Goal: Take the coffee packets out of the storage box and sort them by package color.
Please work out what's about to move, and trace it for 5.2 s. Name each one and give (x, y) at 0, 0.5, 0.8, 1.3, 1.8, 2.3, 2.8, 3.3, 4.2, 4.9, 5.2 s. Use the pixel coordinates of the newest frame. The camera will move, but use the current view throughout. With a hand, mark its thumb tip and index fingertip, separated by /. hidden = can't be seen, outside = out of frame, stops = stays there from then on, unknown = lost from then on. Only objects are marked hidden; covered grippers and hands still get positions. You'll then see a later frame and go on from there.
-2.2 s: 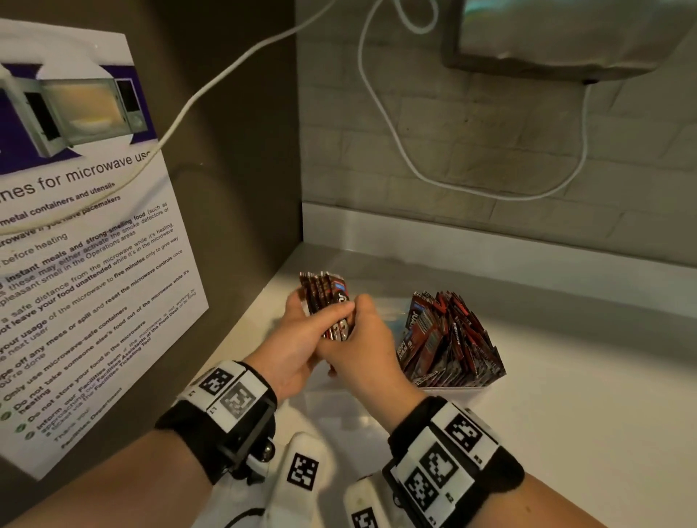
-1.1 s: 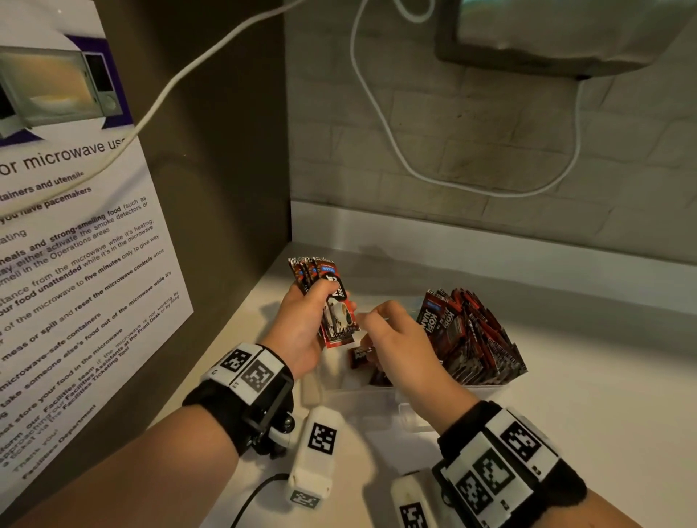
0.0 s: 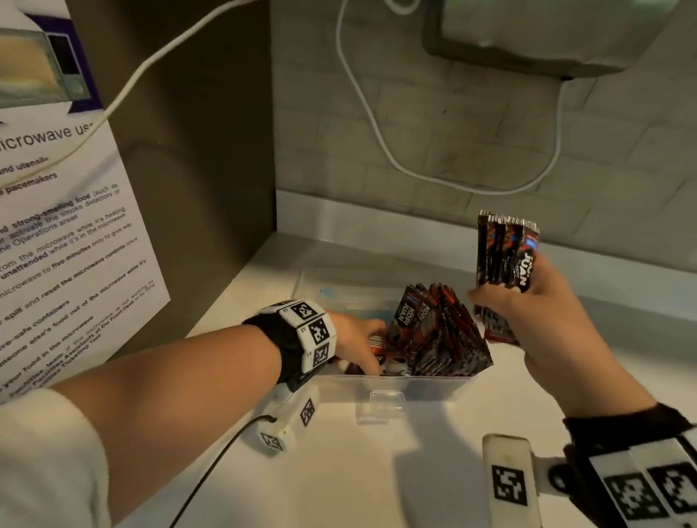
bunch of red and brown coffee packets: (505, 272) (519, 307) (516, 312) (507, 316) stops
few loose red coffee packets: (374, 348) (386, 351) (387, 344) (410, 319) (419, 326) hidden hidden hidden hidden hidden hidden
left hand: (383, 387)/(388, 334) (382, 377)/(377, 324) (386, 373)/(382, 316) (400, 360)/(395, 297) (404, 372)/(407, 325) (398, 356)/(399, 290) (406, 340)/(393, 294) (406, 345)/(421, 324) (406, 337)/(421, 318) (398, 318)/(410, 329) (418, 286)/(411, 318)
right hand: (467, 290)/(479, 264) (485, 318)/(502, 295) (485, 321)/(504, 304) (478, 326)/(494, 310) stops

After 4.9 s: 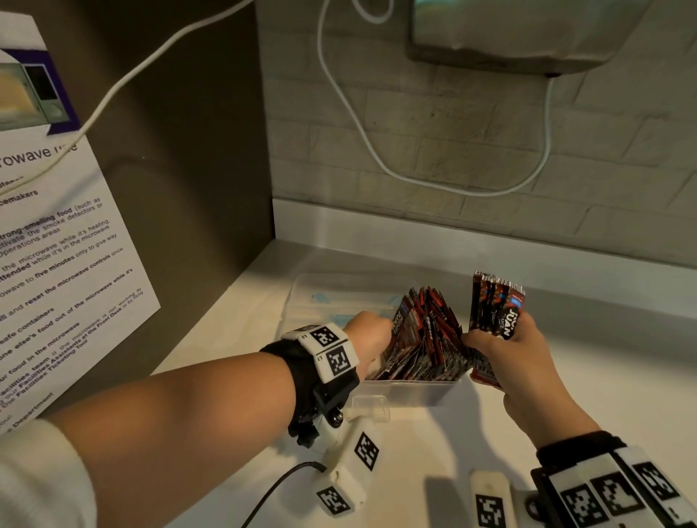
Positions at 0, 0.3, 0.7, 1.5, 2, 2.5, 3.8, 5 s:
bunch of red and brown coffee packets: (495, 323) (497, 323) (498, 323) (425, 271) (311, 312) (299, 287) (259, 281) (259, 300)
small stack of dark brown coffee packets: hidden hidden hidden hidden hidden hidden (301, 279) (306, 314)
left hand: (384, 323)/(395, 334) (403, 290)/(400, 322) (399, 293)/(384, 317) (440, 266)/(395, 209) (317, 269)/(317, 257) (314, 274)/(317, 263) (275, 281)/(285, 266) (284, 297)/(290, 293)
right hand: (462, 334)/(479, 314) (465, 331)/(482, 313) (465, 331)/(483, 312) (391, 306)/(408, 264) (282, 349)/(292, 311) (283, 322)/(300, 286) (293, 284)/(299, 272) (308, 323)/(311, 290)

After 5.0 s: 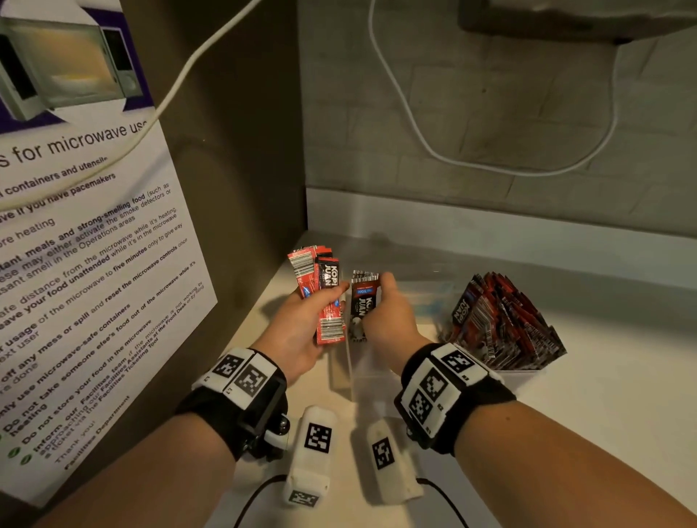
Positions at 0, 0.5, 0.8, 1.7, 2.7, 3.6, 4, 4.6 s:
bunch of red and brown coffee packets: (319, 292) (322, 295) (321, 297) (298, 292) (297, 272) (308, 291) (296, 302) (309, 309)
small stack of dark brown coffee packets: (364, 305) (358, 306) (359, 305) (361, 303) (357, 292) (357, 292) (357, 292) hidden
dark brown Kopi Juan packet: hidden hidden hidden hidden (362, 274) (383, 269) (363, 315) (360, 311)
left hand: (348, 287)/(349, 283) (344, 291)/(346, 284) (345, 293)/(345, 287) (329, 285)/(323, 277) (340, 270)/(321, 256) (346, 293)/(330, 282) (305, 282)/(315, 294) (316, 298)/(326, 304)
right hand: (368, 314)/(367, 280) (358, 316)/(355, 289) (351, 316)/(355, 291) (348, 312)/(363, 288) (375, 268)/(366, 264) (386, 278)/(387, 269) (376, 317)/(377, 311) (369, 319)/(376, 305)

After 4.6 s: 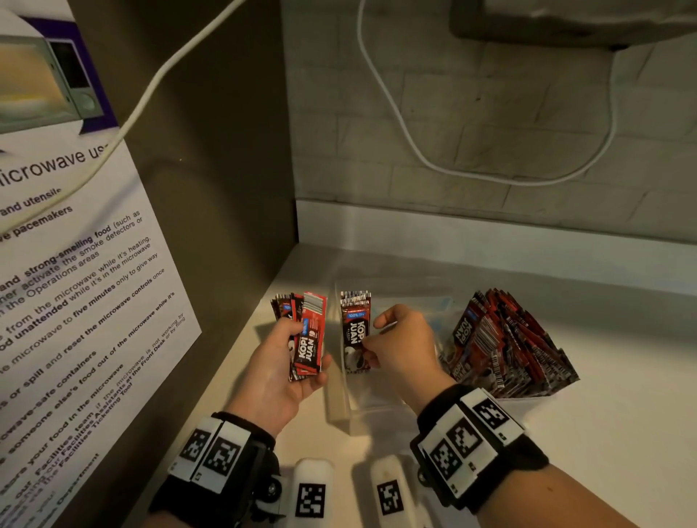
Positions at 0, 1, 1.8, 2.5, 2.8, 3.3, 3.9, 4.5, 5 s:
bunch of red and brown coffee packets: (302, 335) (294, 279) (295, 264) (284, 257) (332, 287) (308, 322) (330, 315) (319, 310) (300, 306)
dark brown Kopi Juan packet: hidden (328, 317) (311, 307) (375, 271) (384, 281) (363, 338) (359, 329) (360, 345) (370, 375)
dark brown Kopi Juan packet: hidden hidden hidden hidden hidden (311, 322) (336, 314) (325, 310) (309, 305)
left hand: (308, 323)/(320, 329) (325, 302)/(308, 295) (309, 290)/(301, 285) (327, 272)/(325, 257) (364, 291)/(358, 296) (318, 315)/(331, 320) (339, 314)/(354, 304) (330, 304)/(346, 296) (313, 298)/(317, 296)
right hand: (366, 341)/(373, 327) (380, 312)/(386, 310) (391, 314)/(393, 311) (390, 276)/(391, 273) (394, 272)/(393, 270) (373, 335)/(371, 331) (358, 342)/(361, 345) (357, 351)/(372, 348) (378, 350)/(392, 338)

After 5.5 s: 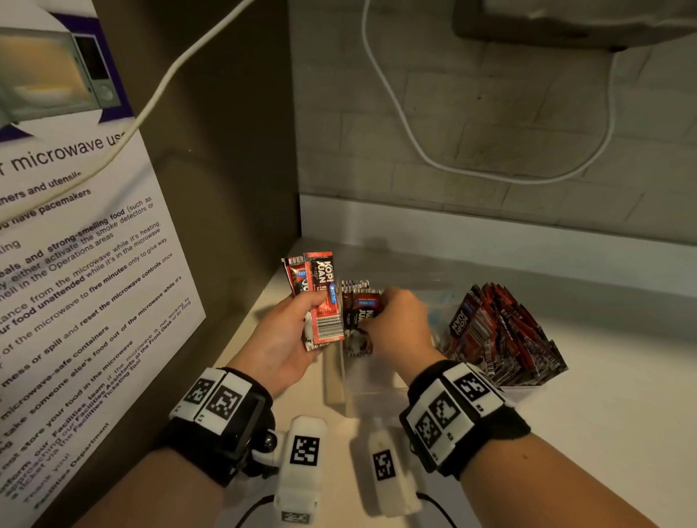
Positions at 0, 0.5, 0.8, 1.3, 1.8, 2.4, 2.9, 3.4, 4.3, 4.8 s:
bunch of red and brown coffee packets: (316, 298) (322, 299) (309, 292) (320, 297) (314, 283) (301, 299) (326, 299) (320, 292) (297, 289) (302, 304)
dark brown Kopi Juan packet: (364, 322) (358, 317) (355, 316) (356, 346) hidden hidden hidden hidden hidden hidden
dark brown Kopi Juan packet: (325, 297) (332, 298) (318, 291) (352, 295) (362, 303) (358, 324) (359, 319) (357, 320) (354, 322) hidden
dark brown Kopi Juan packet: hidden hidden hidden hidden hidden hidden hidden hidden (379, 290) (360, 329)
red Kopi Juan packet: hidden hidden hidden hidden hidden hidden hidden hidden (301, 292) (307, 307)
left hand: (327, 293)/(338, 288) (331, 295)/(342, 288) (321, 285)/(332, 279) (353, 293)/(355, 280) (351, 283)/(347, 271) (334, 289)/(329, 286) (357, 293)/(358, 284) (351, 283)/(349, 279) (316, 264)/(323, 285) (312, 277)/(326, 297)
right hand: (370, 316)/(372, 308) (352, 335)/(365, 328) (352, 339)/(374, 329) (354, 297)/(353, 296) (363, 288)/(349, 303) (364, 338)/(368, 334) (354, 333)/(361, 335) (353, 337)/(361, 336) (385, 298)/(385, 302) (370, 335)/(368, 333)

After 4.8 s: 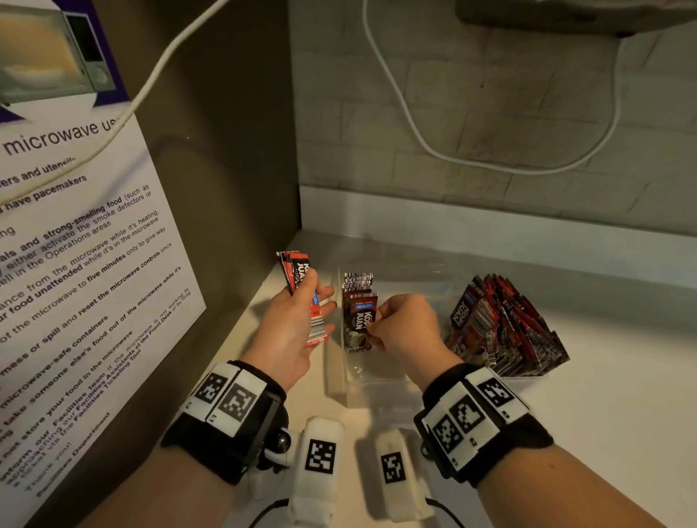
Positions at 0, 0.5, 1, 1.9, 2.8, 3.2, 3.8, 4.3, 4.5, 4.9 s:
bunch of red and brown coffee packets: (303, 295) (303, 297) (295, 295) (315, 272) (303, 264) (284, 271) (299, 297) (300, 295) (299, 287) (299, 270)
dark brown Kopi Juan packet: hidden hidden hidden (353, 269) (360, 258) (374, 307) (355, 322) stops
red Kopi Juan packet: (308, 298) (307, 300) (302, 298) (323, 275) (329, 267) (303, 268) (314, 294) (315, 293) (315, 285) (354, 261)
left hand: (313, 268)/(327, 288) (315, 272)/(325, 291) (304, 277)/(320, 284) (311, 240)/(343, 262) (319, 244)/(319, 234) (287, 253)/(298, 249) (316, 281)/(318, 282) (319, 279)/(319, 283) (318, 272)/(321, 274) (323, 245)/(337, 264)
right hand: (371, 327)/(369, 325) (365, 327)/(368, 324) (365, 327)/(375, 320) (346, 276)/(335, 263) (357, 263)/(351, 254) (380, 309)/(377, 312) (367, 329)/(371, 324) (358, 338)/(378, 321) (364, 303)/(379, 301) (353, 283)/(344, 277)

